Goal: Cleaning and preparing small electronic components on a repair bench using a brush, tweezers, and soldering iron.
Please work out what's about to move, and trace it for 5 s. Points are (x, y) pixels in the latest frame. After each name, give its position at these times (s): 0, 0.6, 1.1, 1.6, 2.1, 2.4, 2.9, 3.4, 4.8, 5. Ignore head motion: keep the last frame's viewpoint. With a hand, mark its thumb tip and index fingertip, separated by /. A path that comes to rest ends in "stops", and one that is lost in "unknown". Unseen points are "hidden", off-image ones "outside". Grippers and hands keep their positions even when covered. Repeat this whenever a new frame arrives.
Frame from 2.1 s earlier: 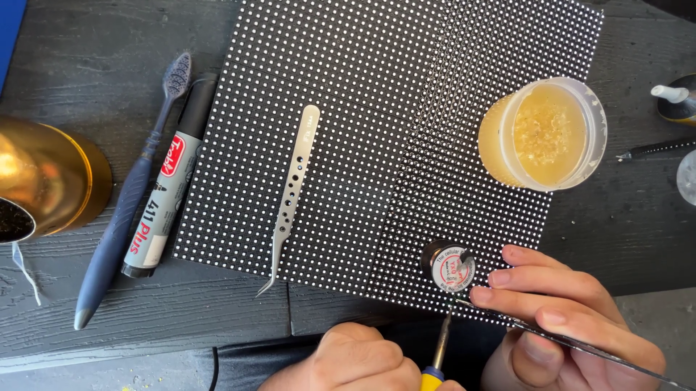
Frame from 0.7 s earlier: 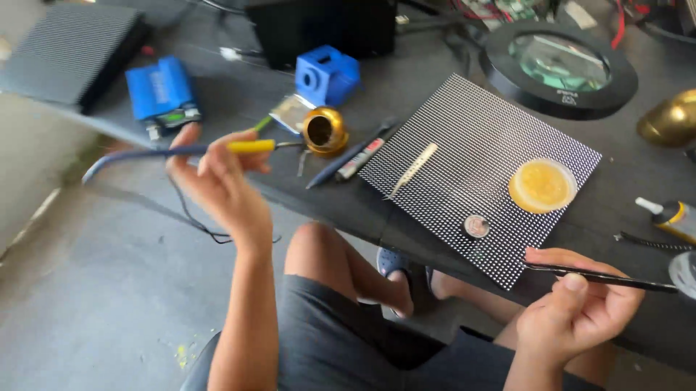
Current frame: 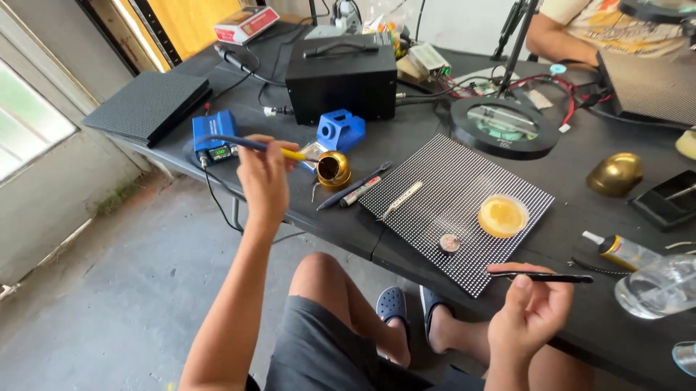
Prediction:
blue and yellow soldering iron: (288, 153) (302, 124) (317, 129) (320, 133) stops
black tweezers: (542, 277) (542, 275) (541, 273) (543, 274) (522, 266) (508, 253) (536, 277) (573, 287) (424, 224) (431, 223)
silver curved tweezers with holes: (400, 201) (400, 201) (400, 201) (400, 201) (400, 201) (404, 194) (508, 270) (541, 274) (512, 288) (508, 292)
left hand: (274, 141)/(275, 143) (289, 120)/(291, 125) (311, 126)/(311, 141) (317, 154)/(318, 151) (405, 204)/(400, 194) (403, 194)/(408, 182) (503, 271)/(514, 268) (544, 274)/(555, 271) (442, 233)/(442, 221) (445, 228)/(439, 222)
right hand: (524, 278)/(529, 273) (526, 280)/(527, 272) (527, 279)/(524, 271) (531, 277)/(529, 272) (508, 266)/(508, 262) (496, 255)/(488, 251) (528, 279)/(514, 269) (570, 288)/(551, 277) (496, 261)/(499, 249) (487, 263)/(491, 255)

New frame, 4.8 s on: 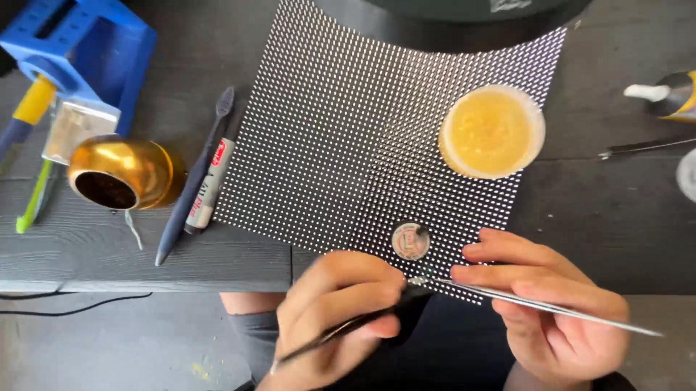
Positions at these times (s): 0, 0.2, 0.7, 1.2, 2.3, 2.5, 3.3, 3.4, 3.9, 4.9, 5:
black tweezers: (348, 326) (362, 308) (379, 307) (401, 284) (402, 283) (401, 283) (408, 274) stops
silver curved tweezers with holes: (538, 305) (529, 304) (523, 307) (521, 310) stops
left hand: (395, 326)/(383, 293) (395, 305)/(377, 291) (404, 300)/(393, 292) (401, 304)/(395, 293) stops
right hand: (514, 306)/(513, 283) (493, 304)/(495, 283) (483, 297)/(494, 280) stops

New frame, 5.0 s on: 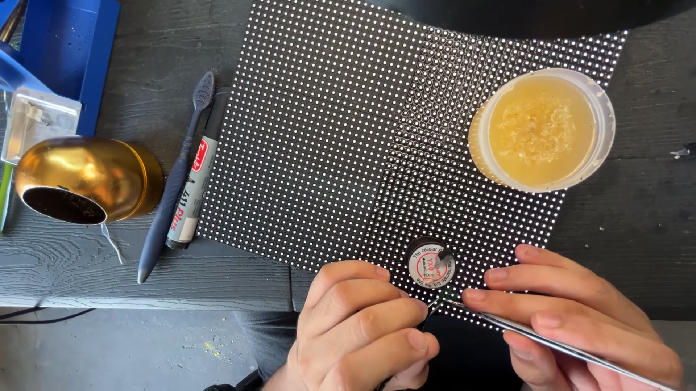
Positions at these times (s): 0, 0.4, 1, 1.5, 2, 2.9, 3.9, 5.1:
black tweezers: (428, 311) (431, 310) (431, 309) (430, 309) (430, 309) (432, 309) (432, 309) (298, 363)
silver curved tweezers with holes: (569, 350) (570, 350) (570, 350) (569, 350) (569, 351) (571, 350) (570, 350) (621, 347)
left hand: (429, 350)/(416, 341) (426, 353)/(418, 341) (427, 348)/(416, 340) (427, 350)/(418, 338) (428, 354)/(417, 341) (427, 351)/(420, 342) (428, 347)/(418, 337) (331, 350)/(305, 326)
right hand: (524, 329)/(541, 318) (524, 328)/(541, 318) (527, 327)/(543, 317) (529, 328)/(544, 314) (529, 330)/(543, 315) (528, 332)/(542, 316) (528, 333)/(544, 318) (605, 344)/(538, 304)

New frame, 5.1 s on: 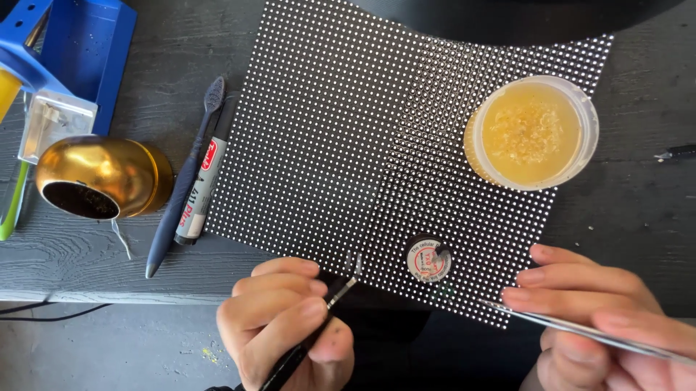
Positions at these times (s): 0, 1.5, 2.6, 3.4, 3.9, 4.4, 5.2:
black tweezers: (301, 348) (85, 84) hidden hidden (124, 353) hidden hidden
silver curved tweezers with holes: (604, 338) (690, 299) (683, 292) (659, 263) (642, 233) stops
black ring magnifying lamp: (517, 17) (517, 17) outside (445, 35) (464, 23) outside outside
left hand: (332, 336)/(308, 315) (164, 123)/(140, 118) unknown
right hand: (588, 335)/(528, 300) (680, 308)/outside (680, 288)/outside (672, 256)/(686, 254) (678, 223)/(669, 222) (685, 232)/(659, 222) (686, 240)/(659, 222)

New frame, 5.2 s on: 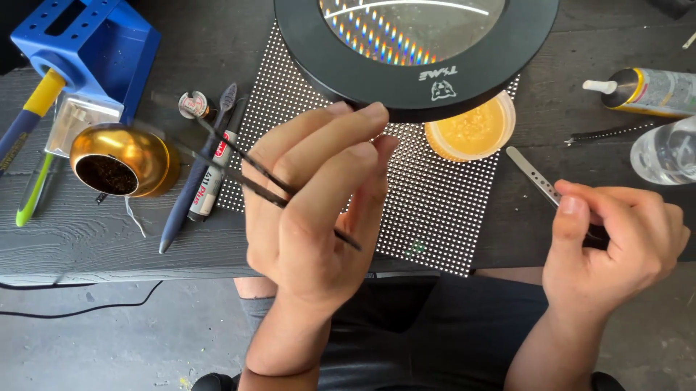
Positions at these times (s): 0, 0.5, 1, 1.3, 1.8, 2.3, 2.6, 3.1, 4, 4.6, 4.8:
black tweezers: (266, 185) (293, 205) (325, 175) (324, 157) (316, 160) (254, 237) (301, 138) (324, 87) (333, 107) stops
black ring magnifying lamp: (415, 11) outside outside outside (425, 11) outside stops
dark blue toothbrush: (198, 169) (198, 169) (198, 169) (198, 169) (198, 169) (198, 169) (198, 169) (198, 169) (181, 158) (270, 171) (329, 144)
clear spray bottle: (666, 152) (666, 152) (666, 152) (666, 152) (666, 152) (666, 152) (666, 152) (666, 152) (666, 152) outside (613, 383)
left hand: (379, 149)/(364, 159) (425, 163)/(398, 154) (436, 159)/(405, 131) (419, 148)/(397, 119) (404, 155)/(392, 129) (233, 216)/(298, 143) (302, 170)/(321, 123) (327, 192)/(315, 171) (167, 264)/(142, 241) (260, 273)/(230, 243) (349, 187)/(297, 178)
right hand: (575, 191)/(562, 185) (578, 191)/(563, 184) (575, 193)/(563, 188) (574, 194)/(564, 188) (573, 192)/(563, 186) (561, 186)/(576, 185) (564, 192)/(572, 191) (569, 209)/(577, 218) outside unknown

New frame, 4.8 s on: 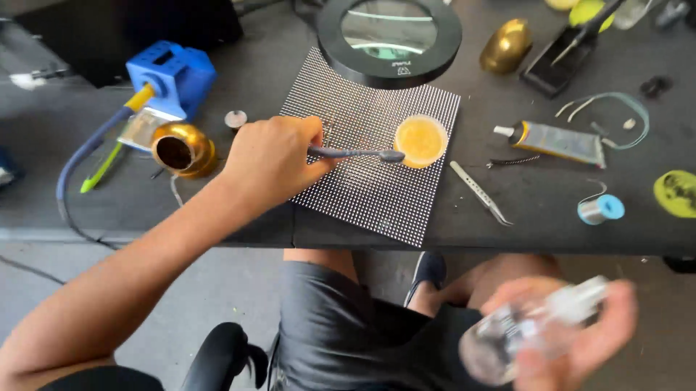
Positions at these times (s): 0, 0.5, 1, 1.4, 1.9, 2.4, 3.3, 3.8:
dark blue toothbrush: (324, 151) (301, 130) (339, 164) (360, 154) (362, 156) (369, 157) (358, 164) (365, 169)
clear spray bottle: (526, 331) (424, 348) (415, 320) (401, 312) (397, 289) (401, 299) (459, 246) (449, 247)
left hand: (338, 162)/(305, 153) (299, 136)/(292, 123) (357, 142)/(309, 139) (354, 131)/(324, 133) (349, 132)/(318, 125) (359, 133)/(329, 124) (358, 138)/(338, 139) (372, 144)/(353, 142)
right hand: (539, 324)/(574, 317) (446, 328)/(441, 254) (390, 312)/(421, 261) (375, 298)/(402, 245) (350, 277)/(377, 228) (346, 276)/(379, 228) (456, 217)/(457, 159) (443, 214)/(448, 158)

